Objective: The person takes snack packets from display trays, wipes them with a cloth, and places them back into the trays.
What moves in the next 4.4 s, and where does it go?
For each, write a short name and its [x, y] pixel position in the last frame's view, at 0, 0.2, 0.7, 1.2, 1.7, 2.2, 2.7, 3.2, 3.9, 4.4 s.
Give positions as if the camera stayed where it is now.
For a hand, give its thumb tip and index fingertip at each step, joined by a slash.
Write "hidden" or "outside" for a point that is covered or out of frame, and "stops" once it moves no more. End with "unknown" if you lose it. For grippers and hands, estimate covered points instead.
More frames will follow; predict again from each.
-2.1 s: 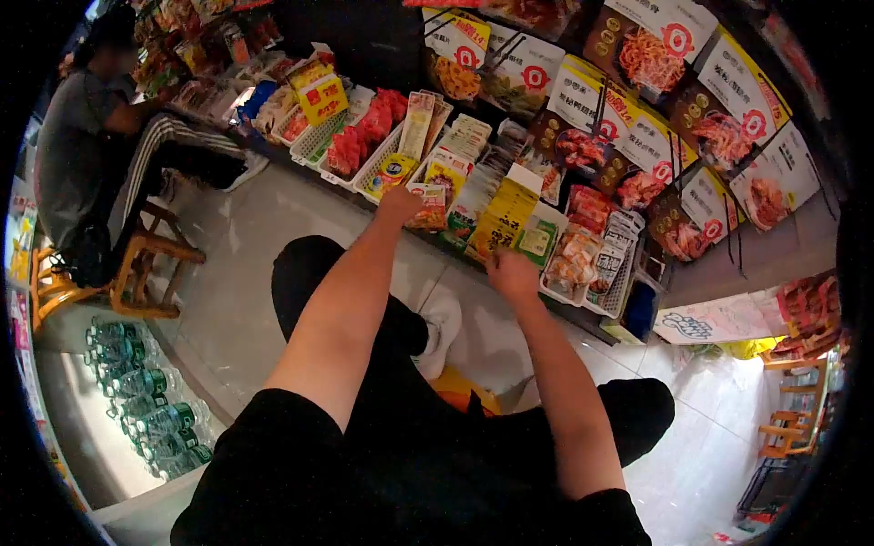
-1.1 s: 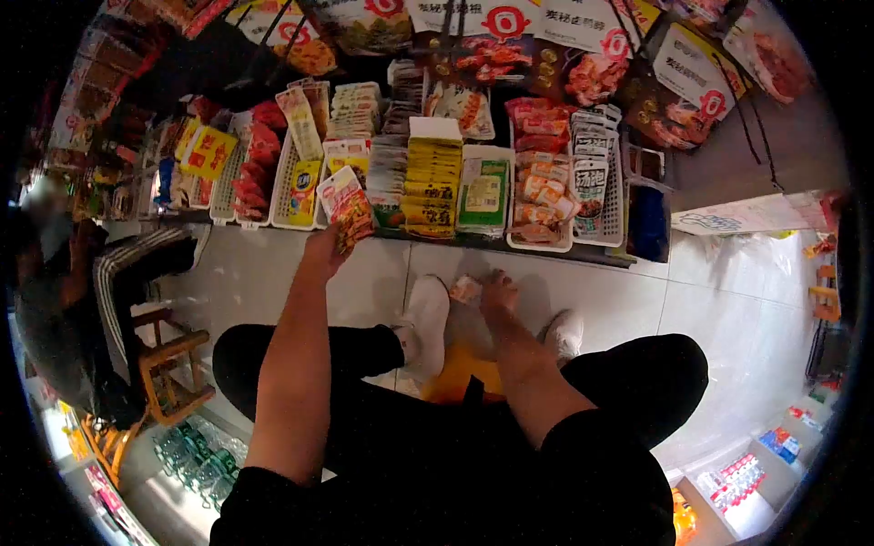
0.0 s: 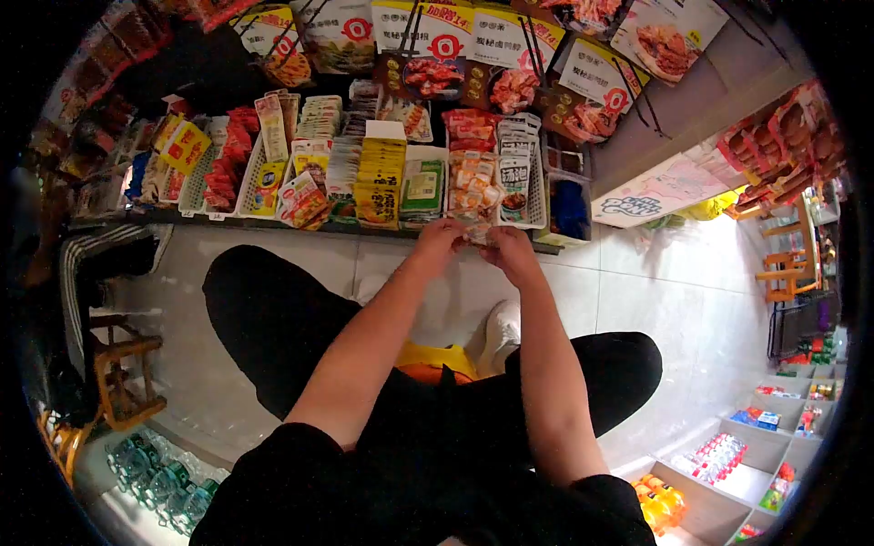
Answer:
red and white snack pouch: [305, 201] [305, 201] [305, 201] [305, 202] [455, 170] [471, 166] [476, 160] [485, 182] [489, 210] [484, 205]
red and white snack pouch: [287, 206] [286, 207] [285, 209] [285, 211] [429, 172] [458, 165] [466, 173] [467, 168] stops
blue cloth: [569, 209] [569, 209] [569, 209] [569, 209] [569, 209] [569, 209] [569, 209] [569, 209] [570, 197] [591, 206]
small clear-wrapped orange snack: [477, 233] [466, 218] hidden hidden hidden hidden hidden hidden hidden hidden
left hand: [462, 228]/[463, 226] [443, 219]/[447, 218] [324, 233]/[336, 233] [302, 216]/[305, 215] [437, 197]/[434, 195] [453, 185]/[433, 183] [462, 173]/[450, 168] [481, 173]/[484, 171] [497, 201]/[487, 194] [484, 197]/[479, 194]
right hand: [489, 235]/[486, 233] [486, 212]/[481, 216] [398, 212]/[407, 210] [353, 228]/[359, 230] [459, 191]/[457, 190] [479, 180]/[491, 175] [490, 168]/[498, 165] [524, 180]/[518, 184] [567, 211]/[574, 202] [612, 207]/[601, 205]

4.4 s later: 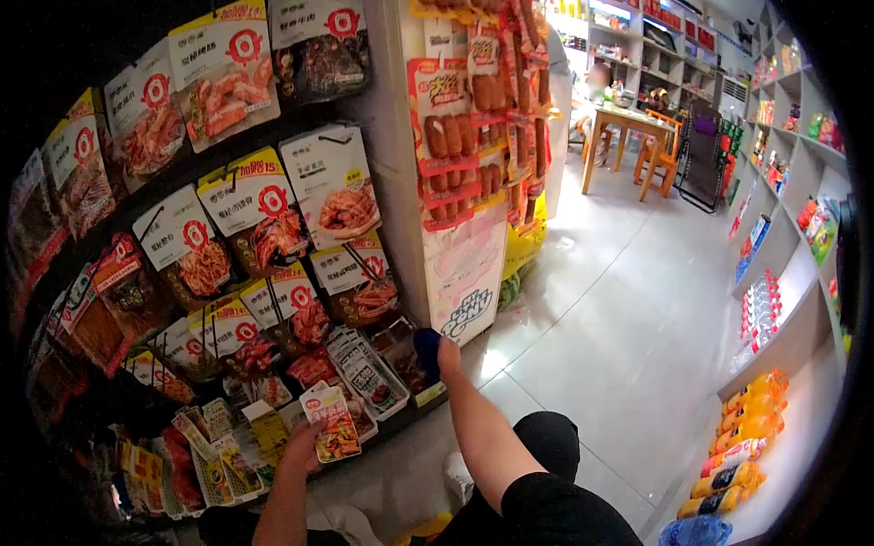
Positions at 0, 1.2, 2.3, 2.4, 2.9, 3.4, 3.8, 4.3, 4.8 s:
red and white snack pouch: [332, 423] [295, 424] [284, 439] [283, 441] [287, 417] [294, 436] [279, 427] [281, 414] [290, 427]
blue cloth: [427, 349] [358, 413] [274, 405] [273, 407] [274, 413] [293, 407] [298, 385] [282, 427] [281, 427]
left hand: [322, 420]/[325, 419] [280, 423]/[274, 421] [266, 410]/[284, 401] [267, 412]/[285, 403] [262, 412]/[283, 404] [277, 412]/[302, 412] [262, 408]/[285, 403] [260, 414]/[282, 404] [272, 418]/[287, 409]
right hand: [440, 336]/[436, 340] [352, 388]/[345, 390] [288, 430]/[272, 408] [287, 430]/[270, 407] [288, 448]/[273, 422] [289, 399]/[296, 383] [293, 380]/[300, 365] [289, 443]/[276, 417] [282, 438]/[280, 417]

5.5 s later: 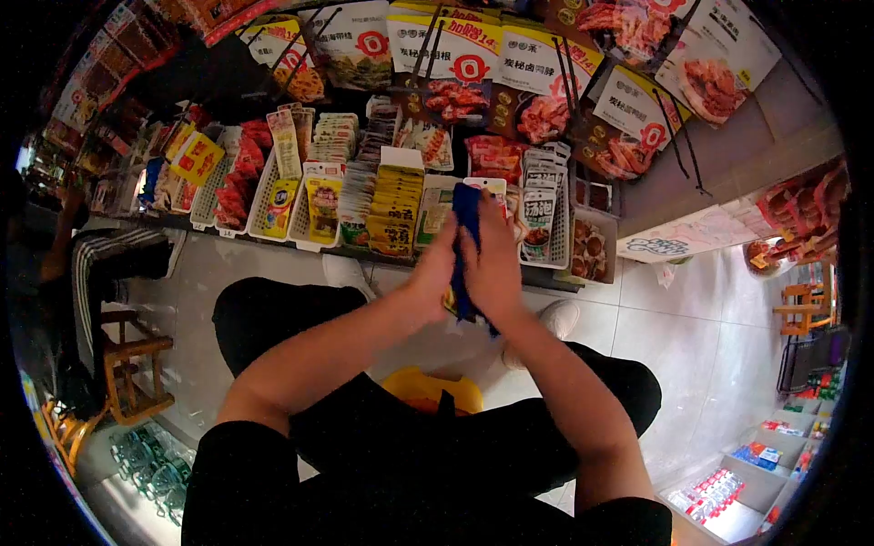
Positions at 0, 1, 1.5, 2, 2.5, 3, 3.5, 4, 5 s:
red and white snack pouch: [452, 280] [449, 211] [453, 276] [438, 222] [484, 251] [471, 219] [450, 262] [447, 253] [456, 251]
blue cloth: [466, 239] [447, 262] [473, 227] [443, 287] [502, 273] [456, 233] [474, 231] [470, 231] [501, 243]
left hand: [452, 212]/[487, 226] [431, 177]/[462, 176] [451, 210]/[484, 217] [429, 191]/[442, 190] [481, 222]/[472, 181] [433, 209]/[468, 206] [446, 219]/[484, 219] [442, 213]/[481, 216] [437, 206]/[479, 219]
right hand: [466, 234]/[483, 203] [448, 281]/[459, 251] [462, 256]/[472, 228] [454, 294]/[449, 282] [528, 245]/[505, 232] [441, 281]/[447, 247] [469, 256]/[473, 217] [465, 260]/[468, 233] [502, 250]/[514, 221]

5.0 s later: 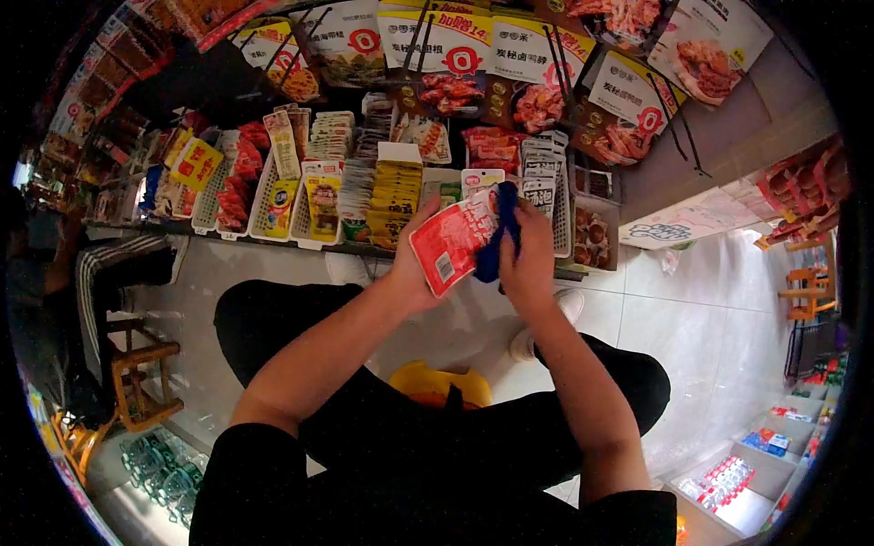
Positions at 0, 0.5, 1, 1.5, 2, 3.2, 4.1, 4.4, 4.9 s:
red and white snack pouch: [455, 242] [468, 233] [456, 245] [485, 239] [499, 277] [544, 255] [549, 213] [542, 214] [540, 222]
blue cloth: [500, 232] [456, 243] [492, 247] [455, 254] [524, 247] [602, 235] stops
left hand: [434, 196]/[477, 208] [431, 196]/[480, 208] [438, 213]/[466, 217] [453, 224]/[485, 231] [497, 245]/[517, 250] [555, 274]/[547, 233] [551, 266]/[552, 243] [549, 266]/[545, 248] [538, 259]/[539, 251]
right hand: [502, 239]/[512, 209] [455, 287]/[451, 252] [497, 237]/[517, 215] [466, 269]/[479, 243] [542, 219]/[550, 213] [550, 252]/[544, 238] [556, 208]/[559, 197] [550, 216]/[553, 201] [558, 196]/[559, 190]

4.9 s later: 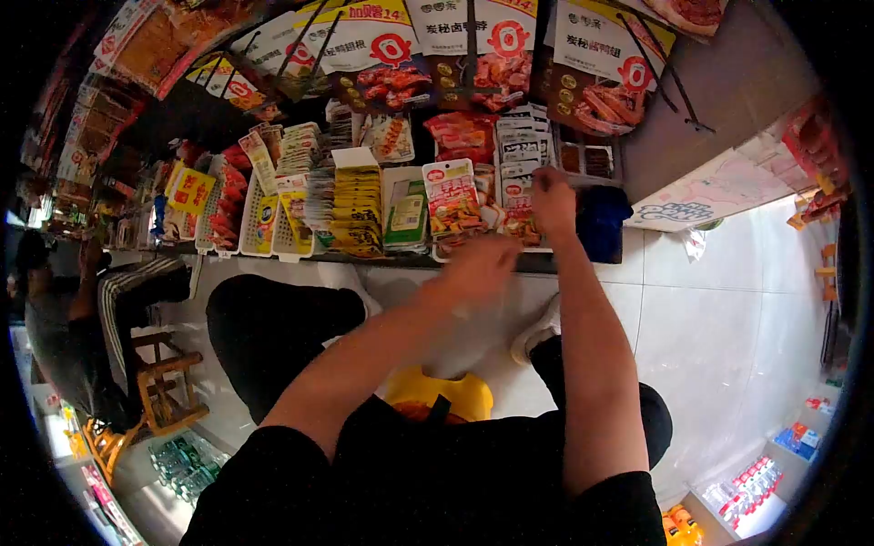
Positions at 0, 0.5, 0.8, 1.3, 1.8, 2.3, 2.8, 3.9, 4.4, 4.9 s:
red and white snack pouch: [452, 198] [451, 198] [438, 204] [437, 274] [414, 312] [405, 274] [350, 339] [381, 331] [380, 328] [377, 271]
blue cloth: [602, 222] [602, 222] [602, 222] [600, 210] [604, 201] [605, 216] [389, 255] [404, 256] [406, 268] [379, 288]
left hand: [508, 260]/[512, 250] [434, 206]/[423, 203] [426, 204]/[421, 200] [442, 253]/[447, 249] [406, 294]/[428, 284] [389, 249]/[421, 244] [302, 255]/[365, 255] [368, 263]/[403, 267] [361, 260]/[402, 261] [343, 256]/[381, 255]
right hand: [536, 182]/[539, 174] [473, 205]/[480, 192] [467, 216]/[468, 203] [590, 213]/[621, 197] [598, 213]/[615, 198] [639, 216]/[640, 205] [364, 333]/[349, 279] [374, 296]/[383, 251] [373, 289]/[381, 244] [353, 331]/[350, 288]

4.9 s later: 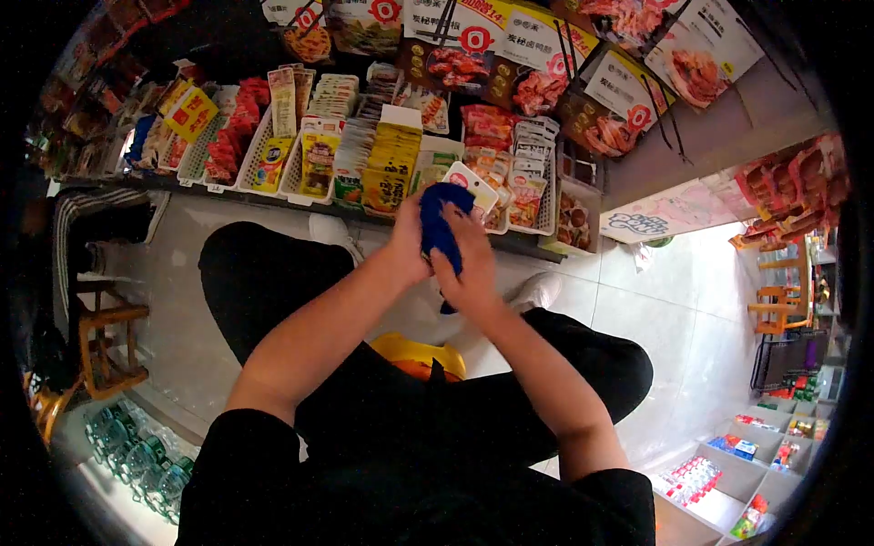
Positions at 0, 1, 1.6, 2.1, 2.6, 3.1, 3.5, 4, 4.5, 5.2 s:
red and white snack pouch: [462, 205] [458, 239] [455, 243] [459, 228] [454, 264] [445, 261] [442, 261] [457, 197] [471, 209] [469, 209]
blue cloth: [442, 225] [486, 213] [464, 218] [533, 213] [475, 221] [461, 224] [460, 227] [455, 237] [473, 245] [471, 238]
left hand: [427, 187]/[466, 192] [454, 196]/[479, 208] [446, 189]/[476, 201] [448, 191]/[473, 204] [460, 202]/[487, 218] [441, 199]/[472, 212] [441, 195]/[475, 209] [447, 194]/[468, 206] [460, 207]/[482, 214] [459, 208]/[478, 223]
right hand: [438, 252]/[446, 212] [479, 219]/[494, 207] [458, 238]/[469, 202] [540, 202]/[539, 197] [469, 237]/[486, 204] [460, 243]/[477, 206] [458, 239]/[479, 201] [451, 257]/[474, 225] [472, 239]/[471, 228] [461, 251]/[473, 232]

